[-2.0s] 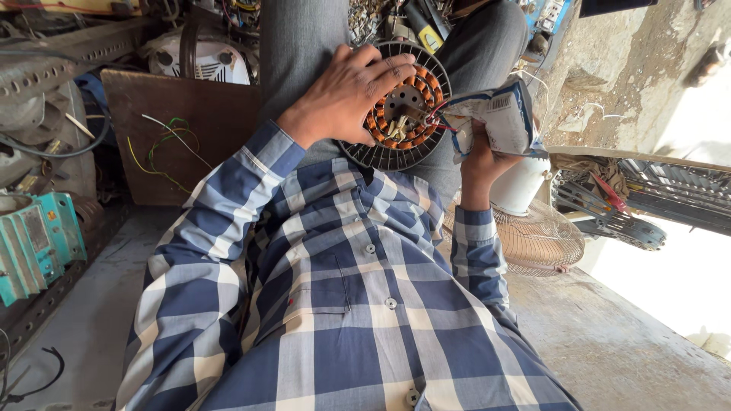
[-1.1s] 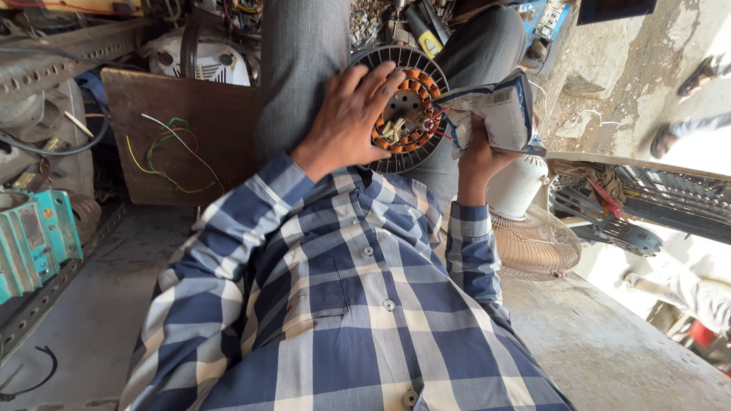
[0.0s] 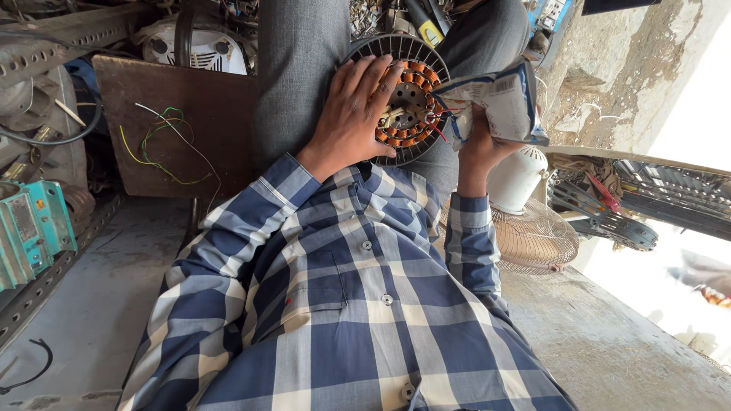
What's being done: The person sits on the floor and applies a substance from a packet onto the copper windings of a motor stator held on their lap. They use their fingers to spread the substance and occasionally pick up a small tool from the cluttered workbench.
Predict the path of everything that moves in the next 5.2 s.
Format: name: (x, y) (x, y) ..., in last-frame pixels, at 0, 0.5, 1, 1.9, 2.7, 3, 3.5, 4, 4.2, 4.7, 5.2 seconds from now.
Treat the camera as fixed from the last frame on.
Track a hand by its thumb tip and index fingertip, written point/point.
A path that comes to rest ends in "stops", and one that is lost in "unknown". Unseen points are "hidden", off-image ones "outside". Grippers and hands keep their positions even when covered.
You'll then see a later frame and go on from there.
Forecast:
white and blue packet: (498, 106) (499, 104) (503, 105) (497, 96) (500, 105) (494, 96) (496, 97) (493, 94) (495, 98) (488, 87) (490, 69)
left hand: (396, 155)/(399, 65) (383, 145)/(408, 54) (369, 139)/(418, 42) (385, 152)/(406, 56) (368, 140)/(409, 47) (388, 160)/(398, 65) (386, 154)/(401, 60) (377, 149)/(416, 58) stops
right hand: (478, 107)/(523, 99) (483, 109)/(533, 102) (483, 110)/(533, 105) (480, 101)/(531, 95) (484, 109)/(519, 102) (478, 99)/(525, 92) (478, 103)/(525, 95) (472, 99)/(520, 88) (477, 104)/(527, 96) (469, 94)/(512, 80) (470, 77)/(503, 66)

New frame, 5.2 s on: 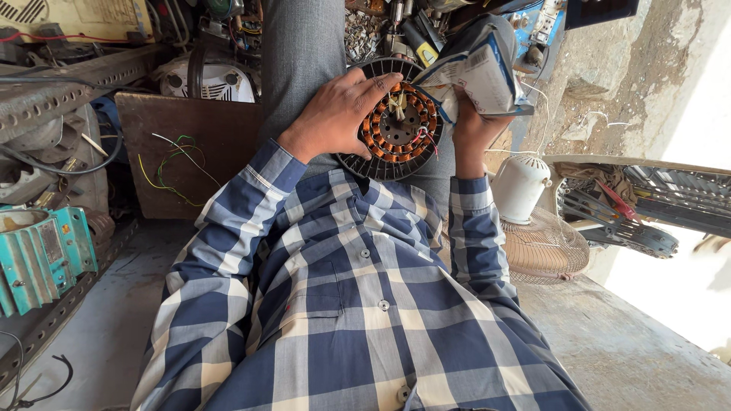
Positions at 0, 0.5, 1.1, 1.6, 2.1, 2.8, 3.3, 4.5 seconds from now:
copper-wound motor stator: (399, 121) (398, 122) (399, 121) (399, 120) (403, 118) (406, 117) (410, 125) (429, 114)
white and blue packet: (477, 79) (479, 82) (489, 86) (495, 100) (500, 103) (494, 115) (491, 120) (488, 137)
left hand: (370, 160)/(399, 72) (370, 161)/(394, 70) (372, 159)/(393, 71) (371, 160)/(393, 71) (375, 159)/(395, 70) (382, 162)/(396, 68) (390, 173)/(395, 80) (434, 133)/(443, 123)
right hand: (459, 87)/(490, 75) (462, 93)/(506, 81) (473, 96)/(511, 90) (479, 110)/(518, 104) (483, 114)/(520, 109) (477, 124)/(515, 120) (474, 127)/(514, 119) (468, 143)/(499, 129)

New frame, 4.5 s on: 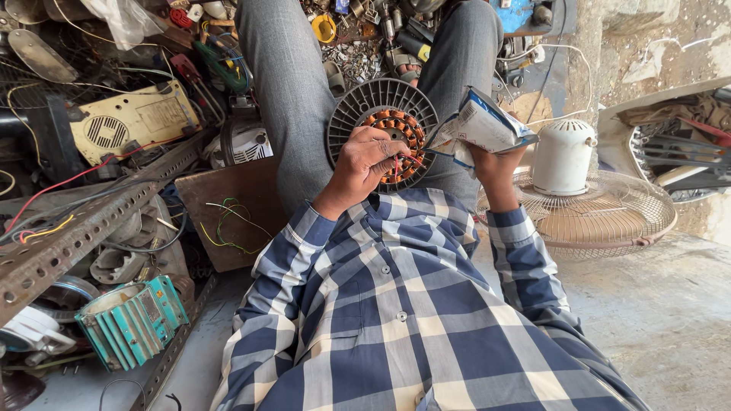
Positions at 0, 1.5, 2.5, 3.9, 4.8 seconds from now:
copper-wound motor stator: (391, 146) (390, 142) (383, 147) (378, 151) (369, 152)
white and blue packet: (480, 127) (482, 119) (478, 128) (471, 111) (473, 121)
left hand: (402, 162)/(408, 150) (398, 157)/(403, 140) (399, 166)/(401, 148) (400, 176)/(395, 152) (392, 176)/(391, 160)
right hand: (462, 139)/(489, 115) (465, 131)/(498, 109) (461, 142)/(491, 119) (456, 125)/(494, 103) (454, 135)/(477, 116)

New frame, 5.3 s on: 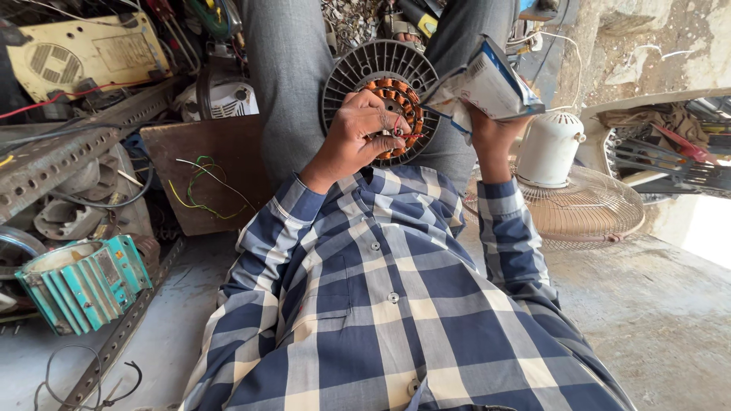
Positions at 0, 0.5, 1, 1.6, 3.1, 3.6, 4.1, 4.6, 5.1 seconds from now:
white and blue packet: (483, 86) (481, 105) (483, 103) (485, 97) (484, 105) (476, 108) (479, 105) (487, 99) (477, 103)
right hand: (466, 99)/(516, 80) (466, 117)/(501, 95) (465, 117)/(496, 101) (469, 109)/(505, 95) (466, 117)/(495, 98) (460, 123)/(500, 98) (462, 115)/(500, 93) (471, 112)/(511, 96) (463, 119)/(499, 100)

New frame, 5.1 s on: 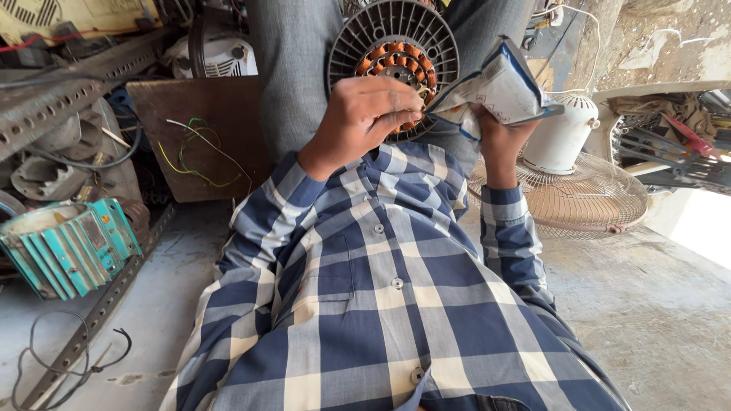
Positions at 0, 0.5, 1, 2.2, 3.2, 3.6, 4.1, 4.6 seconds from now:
copper-wound motor stator: (396, 87) (434, 92) (417, 96) (423, 78) (444, 91) hidden hidden hidden
white and blue packet: (497, 87) (535, 69) (533, 60) (532, 78) (588, 11) (560, 6) (550, 21) (571, 29)
left hand: (421, 117)/(420, 108) (439, 176)/(445, 167) (437, 129)/(445, 97) (448, 104)/(445, 89) (442, 101)/(445, 58) unknown
right hand: (480, 103)/(521, 86) (546, 79)/(520, 67) (526, 87)/(512, 74) (527, 112)/(521, 95) (553, 62)/(580, 26) (523, 39)/(568, 9) (519, 43)/(562, 20) (537, 43)/(575, 24)

